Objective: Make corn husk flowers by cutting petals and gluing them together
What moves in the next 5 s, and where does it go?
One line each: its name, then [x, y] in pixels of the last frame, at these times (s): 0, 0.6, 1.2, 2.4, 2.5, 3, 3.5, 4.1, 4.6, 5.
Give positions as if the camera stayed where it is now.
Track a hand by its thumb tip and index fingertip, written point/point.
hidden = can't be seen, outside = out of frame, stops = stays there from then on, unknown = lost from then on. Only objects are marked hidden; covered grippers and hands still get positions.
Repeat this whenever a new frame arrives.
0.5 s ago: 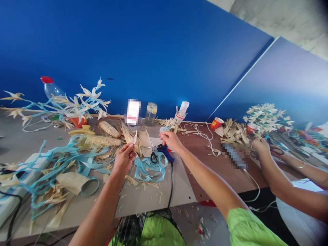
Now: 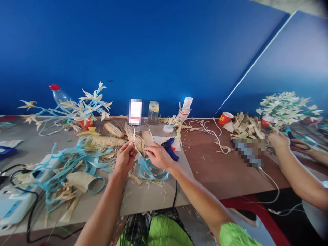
pale corn husk petal: [134, 136] [133, 138] [134, 138] [125, 134] [125, 134] [126, 133] [119, 135] [124, 134] [125, 135] [133, 137]
small narrow corn husk strip: hidden hidden hidden hidden hidden hidden hidden [158, 139] [149, 133] [142, 139]
looped light blue ribbon: [153, 171] [162, 159] [164, 160] [161, 159] [160, 159] [157, 158] [148, 167] stops
left hand: [133, 143]/[133, 143] [134, 142]/[134, 141] [135, 143]/[136, 141] [129, 141]/[129, 139] [129, 141]/[128, 139] [129, 141]/[129, 139] [123, 140]/[122, 139] [128, 141]/[128, 139] [129, 141]/[129, 140] [135, 143]/[135, 142]
right hand: [148, 152]/[143, 151] [139, 164]/[138, 166] [139, 163]/[139, 167] [138, 166]/[139, 164] [135, 173]/[141, 170] [140, 163]/[144, 165] [147, 151]/[146, 147] [158, 141]/[158, 136] [150, 140]/[148, 139] [144, 145]/[141, 144]

